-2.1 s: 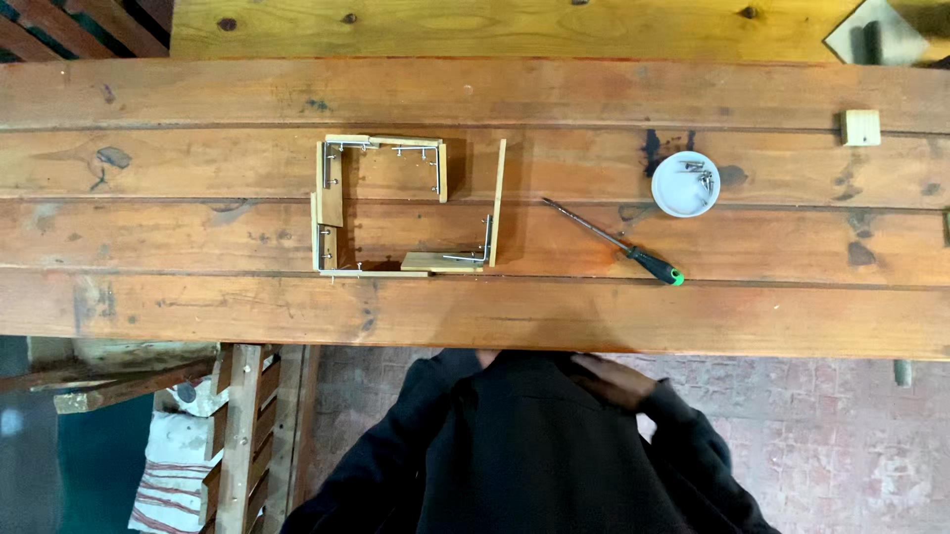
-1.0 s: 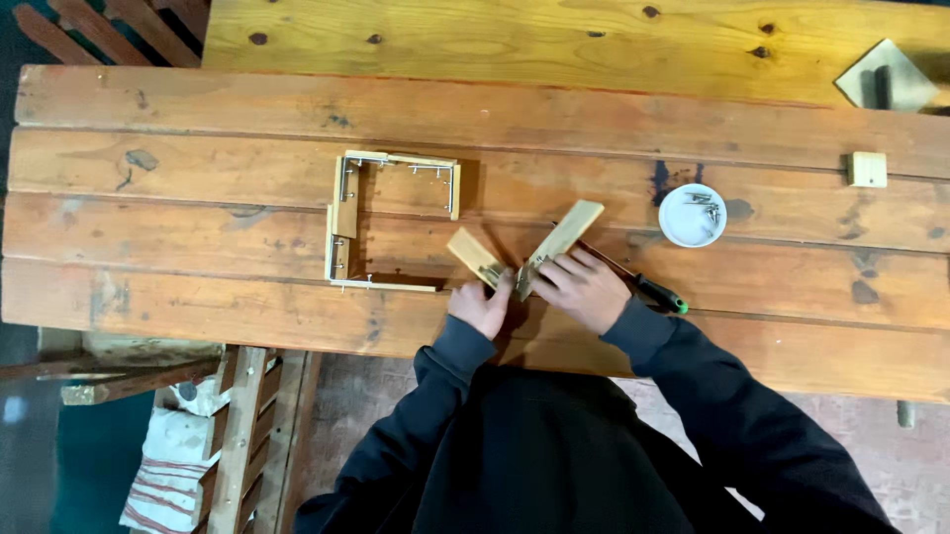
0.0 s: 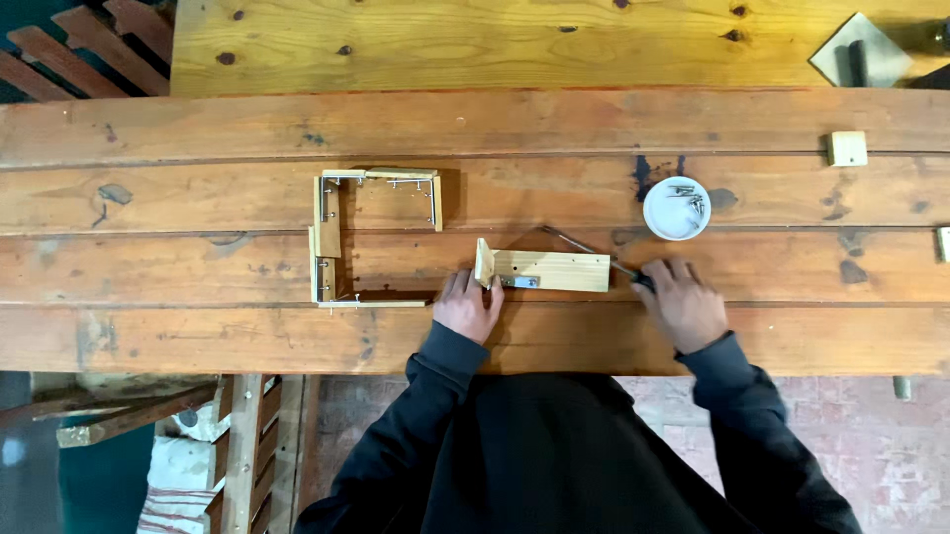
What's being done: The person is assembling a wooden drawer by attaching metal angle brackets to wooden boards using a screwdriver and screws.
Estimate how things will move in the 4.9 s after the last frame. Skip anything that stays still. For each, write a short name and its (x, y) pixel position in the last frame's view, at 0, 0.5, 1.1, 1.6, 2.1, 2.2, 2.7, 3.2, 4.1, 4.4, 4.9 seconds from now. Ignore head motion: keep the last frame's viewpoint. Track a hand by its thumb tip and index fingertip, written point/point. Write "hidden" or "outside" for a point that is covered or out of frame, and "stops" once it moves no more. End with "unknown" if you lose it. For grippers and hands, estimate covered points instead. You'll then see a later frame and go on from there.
screwdriver with black and green handle: (617, 266) (625, 295) (585, 289) (574, 291) (541, 292) (542, 296) (534, 289) (548, 300) (553, 308) (554, 305) (540, 291)
short wooden board: (484, 263) (495, 259) (503, 258) (506, 258) (503, 261) stops
right hand: (639, 292)/(650, 274) (649, 308)/(661, 290) (609, 291)/(621, 292) (611, 296)/(609, 299) (574, 316)/(578, 324) (583, 319)/(583, 325) (561, 308)/(562, 296) (564, 318)/(569, 293) (573, 334)/(551, 308) (572, 334)/(559, 312) (558, 305)/(556, 281)

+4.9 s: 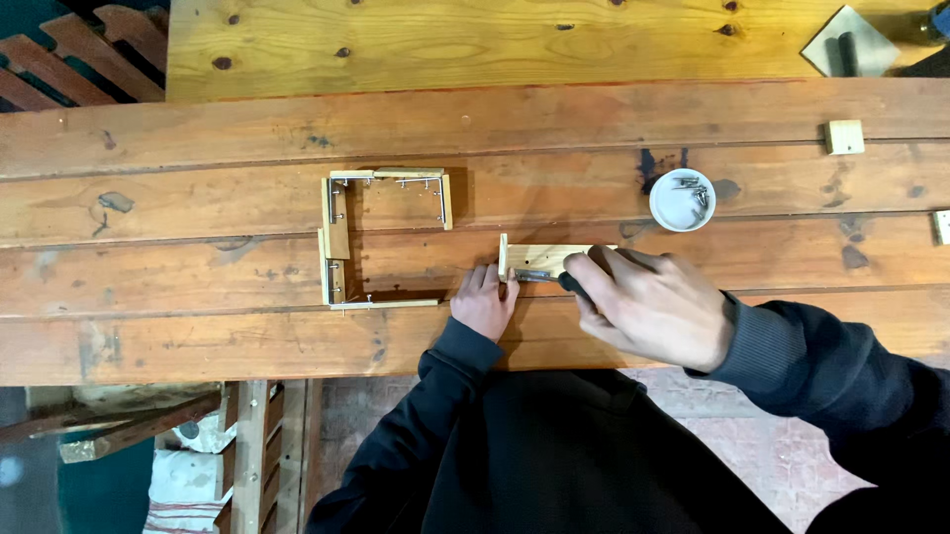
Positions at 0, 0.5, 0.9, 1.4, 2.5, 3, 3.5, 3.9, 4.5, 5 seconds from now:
screwdriver with black and green handle: (567, 280) (559, 272) hidden hidden hidden hidden (589, 274) (613, 274) (620, 277) (612, 285)
long wooden board: (555, 258) (546, 252) (530, 254) (556, 242) (540, 252) (556, 249) (560, 255) stops
short wooden board: (503, 257) (506, 255) (505, 251) (506, 250) (502, 255) (502, 256) (494, 260) (485, 268) (478, 274) (477, 274)
right hand: (583, 294)/(580, 270) (537, 284)/(528, 254) (521, 314)/(511, 278) (529, 310)/(504, 282) (531, 313)/(537, 271) (547, 298)/(543, 282) (609, 288)/(612, 270) (635, 282)/(647, 265) (656, 287)/(651, 265) (646, 304)/(654, 271)

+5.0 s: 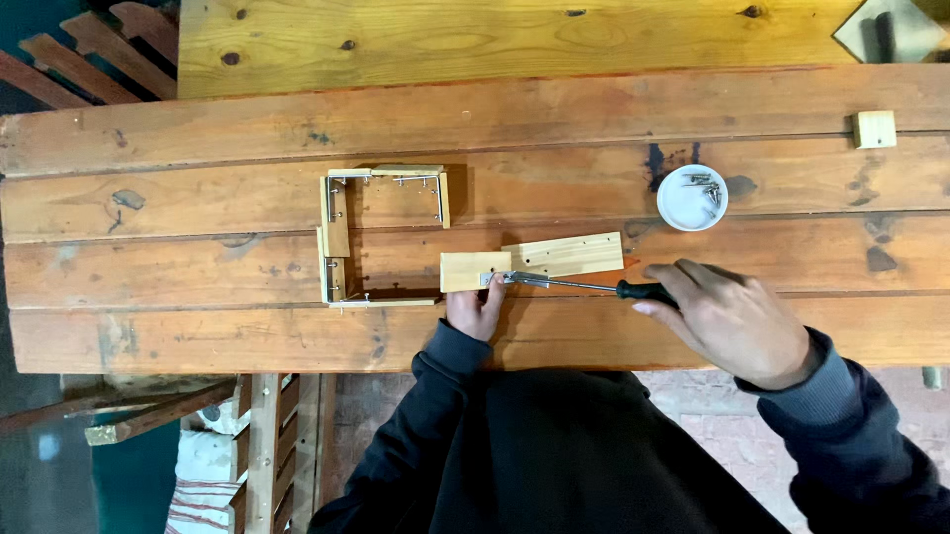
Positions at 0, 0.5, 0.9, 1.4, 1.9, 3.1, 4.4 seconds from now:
right hand: (643, 309)/(652, 274) (702, 288)/(630, 285) (632, 296)/(673, 292) (684, 278)/(641, 271) (641, 304)/(668, 295) (647, 285)/(645, 285) (634, 303)/(637, 295)

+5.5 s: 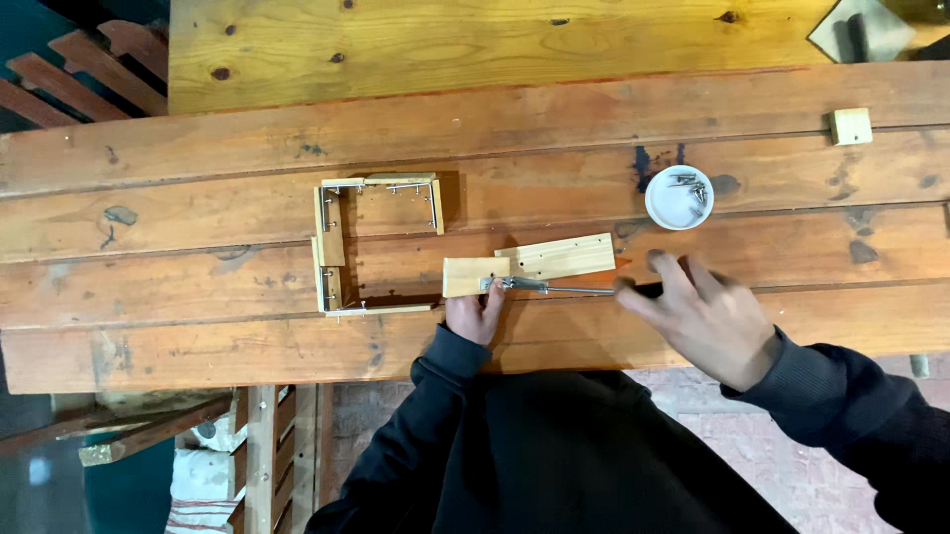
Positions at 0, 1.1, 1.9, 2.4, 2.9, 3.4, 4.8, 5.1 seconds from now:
screwdriver with black and green handle: (606, 291) (643, 254) stops
short wooden board: (477, 276) (485, 278) (486, 281) (488, 279) (487, 281) (485, 285) (449, 283) (454, 284)
metal angle bracket: (514, 282) (522, 279) (522, 280) (523, 272) (523, 271) (525, 273) (494, 268) (502, 273)
left hand: (501, 278)/(493, 281) (508, 274)/(498, 296) (509, 285)/(497, 280) (510, 278)/(494, 283) (513, 279)/(499, 286) (520, 287)/(498, 270) (481, 279)/(460, 262) (487, 283)/(466, 262)
right hand: (655, 282)/(637, 285) (628, 280)/(662, 269) (552, 284)/(535, 282) (551, 284)/(543, 268) (550, 307)/(536, 276) (525, 289)/(518, 271) (555, 311)/(550, 310) (551, 312)/(547, 309)

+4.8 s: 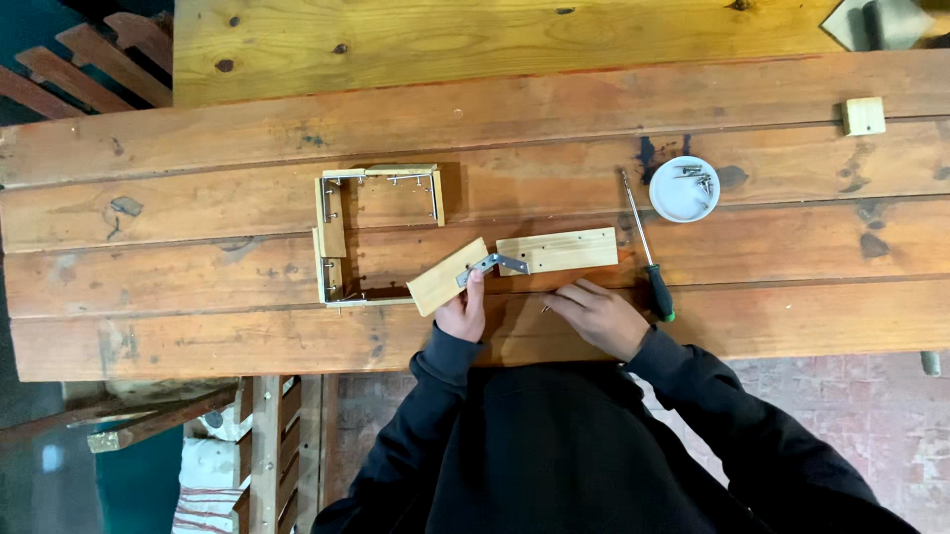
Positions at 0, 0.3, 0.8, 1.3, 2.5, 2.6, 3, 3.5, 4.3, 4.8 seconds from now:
short wooden board: (448, 276) (454, 277) (448, 268) (457, 264) (534, 267) (539, 265) (533, 261) (520, 259) stops
metal angle bracket: (494, 261) (502, 267) (494, 274) (500, 276) (579, 275) (584, 274) (595, 259) (544, 248) (249, 189) (260, 183)
left hand: (481, 272)/(460, 255) (486, 276)/(466, 255) (472, 273)/(479, 263) (477, 274)/(486, 273) (567, 259)/(562, 273) (567, 257)/(560, 272) (563, 274)/(569, 299) (527, 277)/(523, 261) (263, 226)/(256, 219) (281, 220)/(265, 207)
right hand: (554, 304)/(550, 303) (551, 305)/(547, 302) (494, 308)/(482, 296) (493, 310)/(492, 307) (606, 271)/(609, 283) (604, 270)/(610, 288) (620, 265)/(626, 274) (577, 259)/(576, 263) (277, 178)/(278, 178) (274, 179)/(276, 168)

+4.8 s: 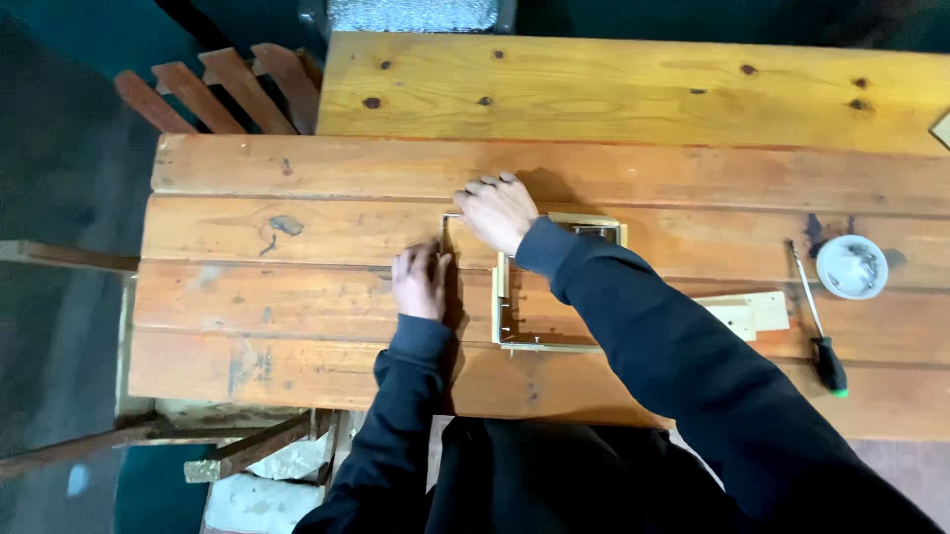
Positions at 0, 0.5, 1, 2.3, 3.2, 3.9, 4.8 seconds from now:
long wooden board: (738, 307) (738, 307) (723, 315) (878, 312) (905, 323) stops
short wooden board: (724, 320) (724, 320) (693, 318) (890, 298) (929, 305) stops
wooden corner piece with bracket: (612, 227) (612, 227) (612, 227) (612, 227) (612, 227) (622, 225) (682, 347)
left hand: (448, 256)/(436, 241) (613, 321)/(623, 314) (712, 352)/(720, 353) (800, 357)/(797, 360) (718, 380)/(710, 381) (713, 394)/(706, 397) (692, 369)/(680, 322)
right hand: (463, 217)/(464, 206) (676, 286)/(673, 283) (720, 340)/(708, 299) (855, 306)/(913, 313) (625, 245)/(622, 216) (635, 223)/(629, 216) (685, 340)/(657, 314)

